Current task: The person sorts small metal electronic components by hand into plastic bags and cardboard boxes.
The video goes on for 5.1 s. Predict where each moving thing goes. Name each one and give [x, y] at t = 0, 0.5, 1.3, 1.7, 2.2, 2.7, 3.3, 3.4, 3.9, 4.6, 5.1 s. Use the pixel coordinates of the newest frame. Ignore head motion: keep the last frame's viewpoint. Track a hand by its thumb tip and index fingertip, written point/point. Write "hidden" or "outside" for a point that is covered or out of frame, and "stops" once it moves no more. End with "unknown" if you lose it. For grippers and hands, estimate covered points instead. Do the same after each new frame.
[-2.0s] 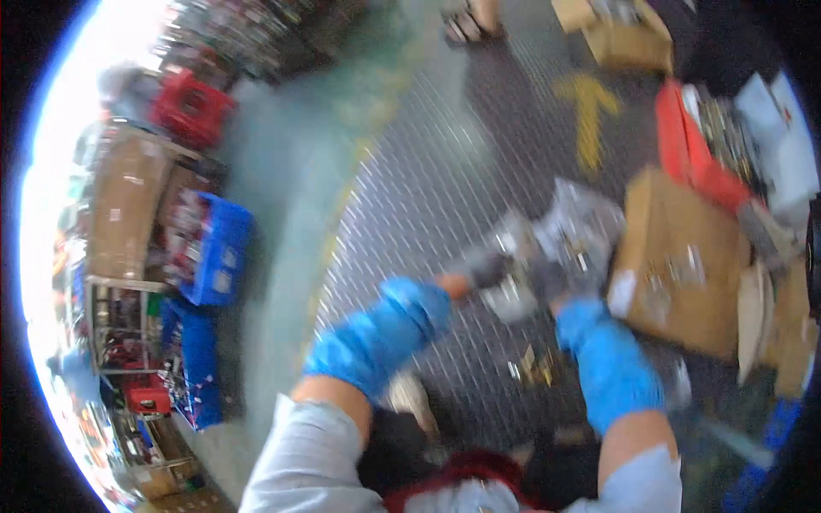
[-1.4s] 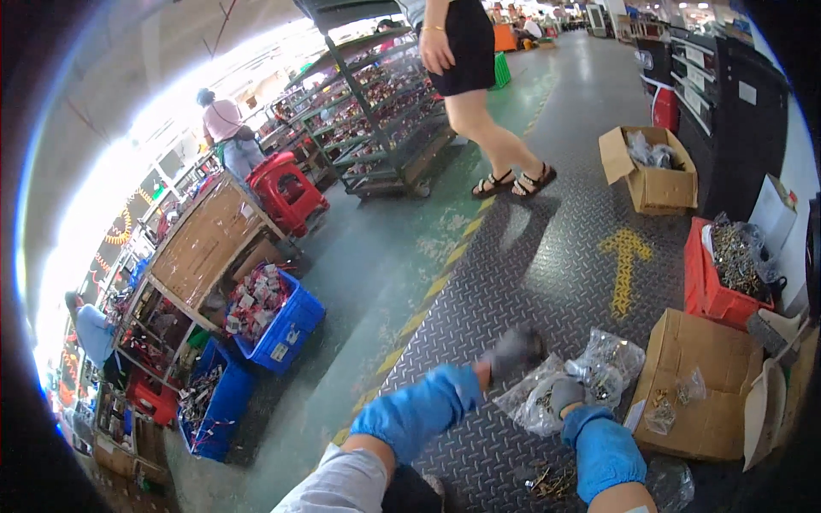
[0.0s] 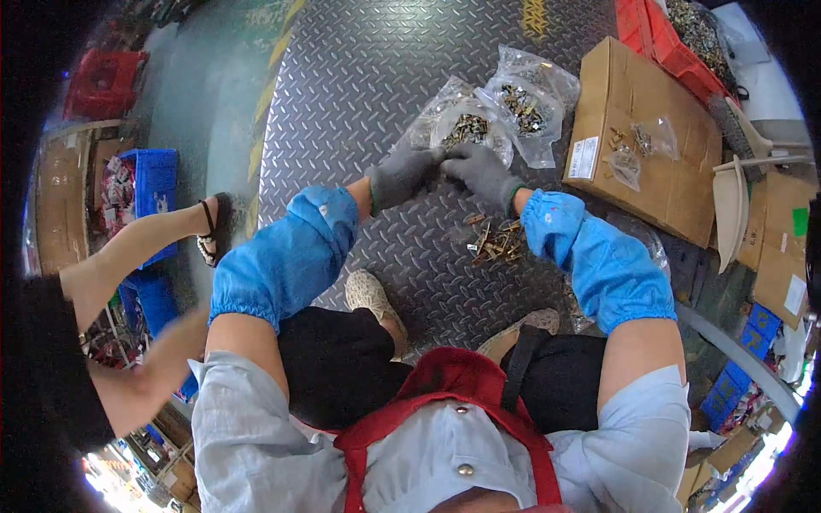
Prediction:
left hand: [442, 150]/[448, 165] [408, 141]/[407, 138] [395, 110]/[398, 106] [427, 123]/[432, 114] [435, 142]/[437, 135] [432, 176]/[441, 166] [450, 138]/[456, 150] [444, 132]/[456, 145] [451, 161]/[453, 153] [432, 166]/[435, 162] [436, 157]/[429, 161]
right hand: [450, 167]/[449, 164] [456, 156]/[454, 150] [436, 172]/[428, 168] [472, 150]/[468, 141] [496, 137]/[490, 124] [505, 133]/[500, 123] [492, 140]/[491, 131] [484, 144]/[484, 136] [469, 129]/[465, 120] [439, 161]/[450, 145] [441, 158]/[447, 144]

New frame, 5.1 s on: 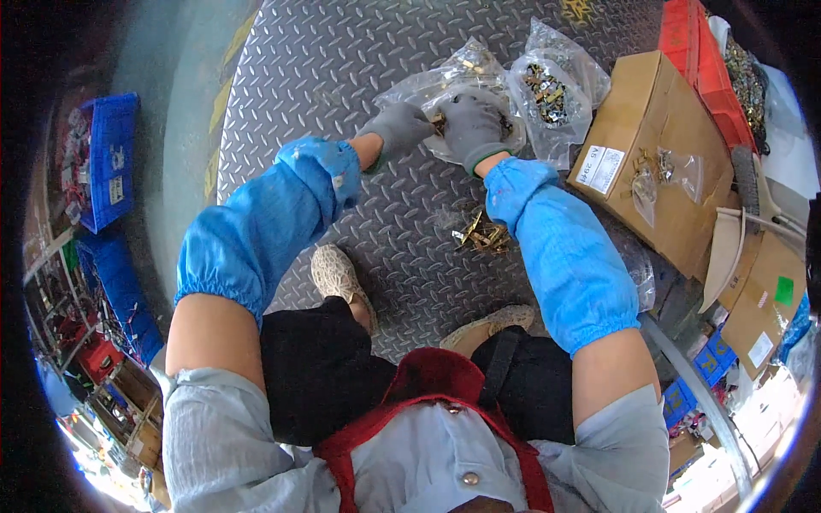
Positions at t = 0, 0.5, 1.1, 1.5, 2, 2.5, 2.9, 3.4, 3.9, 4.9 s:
handful of brass metal strips: hidden hidden hidden hidden [394, 159] [444, 169] hidden hidden hidden hidden
left hand: [433, 129]/[424, 132] [422, 129]/[423, 120] [454, 134]/[448, 151] [424, 141]/[424, 162] [397, 138]/[409, 146] [447, 145]/[456, 148] [436, 123]/[431, 94] [449, 114]/[443, 106] [454, 127]/[444, 122] [470, 134]/[477, 135]
right hand: [439, 132]/[448, 116] [444, 124]/[445, 114] [461, 148]/[467, 137] [455, 131]/[460, 128] [441, 133]/[444, 125] [478, 136]/[476, 128] [497, 105]/[493, 83] [466, 159]/[466, 155] [522, 135]/[520, 125] [511, 135]/[508, 130]

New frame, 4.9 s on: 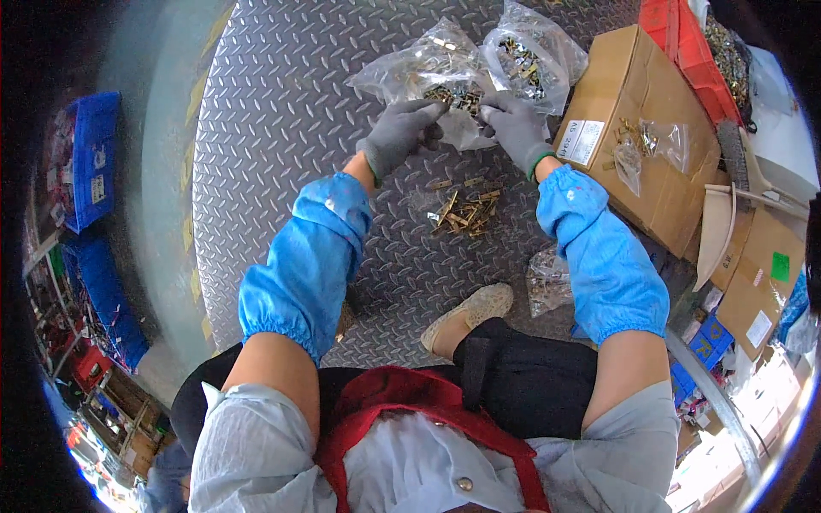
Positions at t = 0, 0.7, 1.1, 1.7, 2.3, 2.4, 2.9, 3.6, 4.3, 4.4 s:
large clear plastic bag of mixed metal parts: [439, 85] [437, 84] [426, 88] [434, 90] [432, 85] [427, 83] [435, 84] [428, 83] [420, 77] [420, 76]
handful of brass metal strips: hidden [377, 152] [347, 117] hidden hidden hidden [425, 128] hidden hidden hidden
left hand: [440, 109]/[448, 112] [376, 125]/[389, 123] [337, 94]/[357, 95] [386, 99]/[395, 105] [454, 109]/[458, 105] [434, 103]/[438, 104] [433, 105]/[440, 107] [407, 86]/[400, 83] [407, 89]/[404, 67] [404, 90]/[401, 69]
right hand: [485, 112]/[482, 108] [403, 88]/[407, 75] [436, 77]/[430, 70] [465, 112]/[464, 109] [451, 96]/[449, 82] [458, 94]/[456, 82] [466, 86]/[473, 63] [456, 43]/[455, 23] [432, 75]/[427, 58] [429, 76]/[424, 60]

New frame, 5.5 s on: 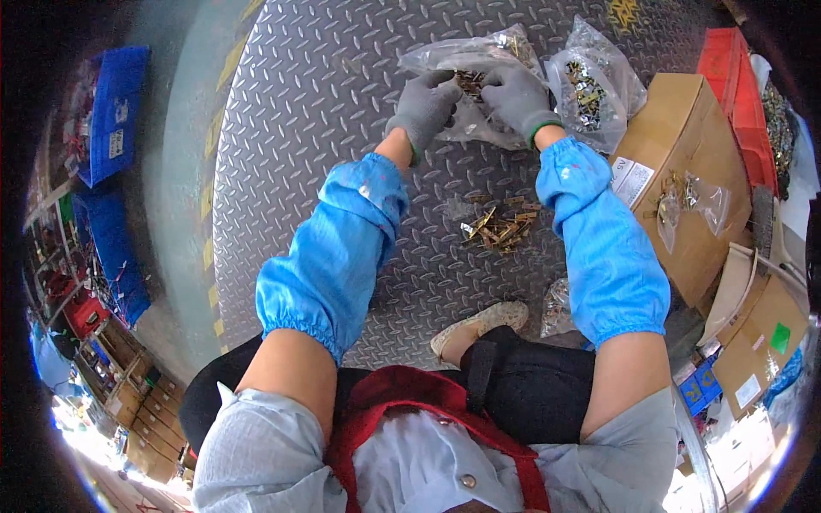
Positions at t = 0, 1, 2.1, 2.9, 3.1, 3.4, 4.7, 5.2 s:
large clear plastic bag of mixed metal parts: [475, 82] [472, 86] [488, 85] [492, 90] [489, 92] [479, 94] [495, 86] [491, 83]
handful of brass metal strips: hidden [438, 99] [451, 118] hidden hidden hidden [436, 100] [476, 127]
left hand: [461, 88]/[458, 77] [430, 78]/[445, 80] [441, 97]/[460, 88] [438, 75]/[431, 74] [449, 74]/[434, 71] [428, 82]/[430, 82] [430, 59]/[454, 71] [470, 90]/[497, 101]
right hand: [482, 88]/[483, 75] [470, 72]/[469, 57] [534, 55]/[533, 51] [539, 47]/[536, 38] [530, 62]/[531, 56] [492, 77]/[497, 73] [521, 103]/[526, 81] [523, 108]/[512, 97]

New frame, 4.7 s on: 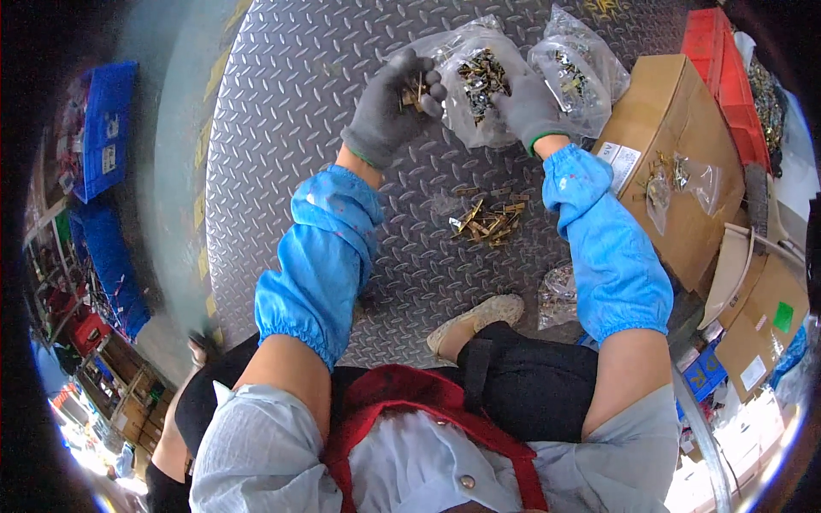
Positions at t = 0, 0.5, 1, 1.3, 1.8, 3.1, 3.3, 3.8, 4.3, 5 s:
large clear plastic bag of mixed metal parts: [475, 80] [469, 76] [464, 80] [453, 76] [454, 77] [474, 85] [479, 86] [471, 87] [467, 89] [477, 78]
handful of brass metal strips: [414, 96] [457, 122] hidden hidden hidden hidden hidden [391, 195] stops
left hand: [406, 56]/[430, 66] [448, 84]/[476, 94] [473, 98]/[478, 89] [446, 89]/[435, 69] [438, 91]/[432, 74] [498, 175]/[503, 181] [446, 142]/[448, 142] [393, 138]/[390, 145] [371, 146]/[369, 128] [457, 120]/[466, 98]
right hand: [502, 94]/[505, 72] [502, 98]/[491, 89] [472, 73]/[465, 64] [462, 59]/[465, 52] [460, 71]/[461, 59] [497, 83]/[515, 77] [496, 80]/[513, 73] [506, 78]/[514, 72] [477, 117]/[471, 112] [515, 95]/[515, 78]

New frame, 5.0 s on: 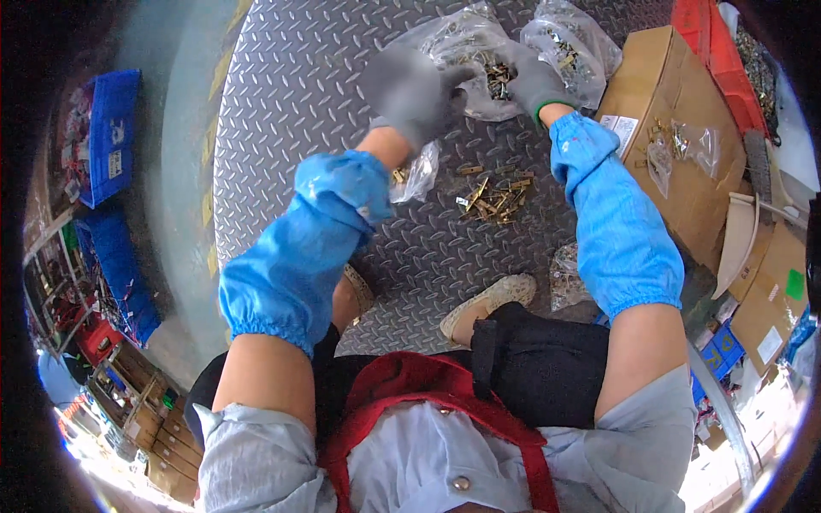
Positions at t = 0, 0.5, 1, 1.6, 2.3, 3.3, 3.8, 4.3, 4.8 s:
large clear plastic bag of mixed metal parts: [472, 62] [466, 68] [471, 69] [458, 62] [455, 63] [460, 69] [467, 70] [472, 67] [463, 66]
left hand: [455, 98]/[462, 78] [455, 127]/[453, 119] [482, 97]/[485, 84] [437, 60]/[434, 55] [441, 78]/[439, 66] [405, 110]/[403, 116] [412, 125]/[403, 120] [466, 76]/[464, 75] [407, 126]/[396, 117]
right hand: [510, 75]/[509, 60] [512, 91]/[515, 82] [508, 90]/[511, 81] [475, 49]/[473, 34] [480, 65]/[473, 52] [477, 58]/[479, 47] [489, 65]/[487, 50] [499, 76]/[495, 69] [464, 110]/[465, 90]

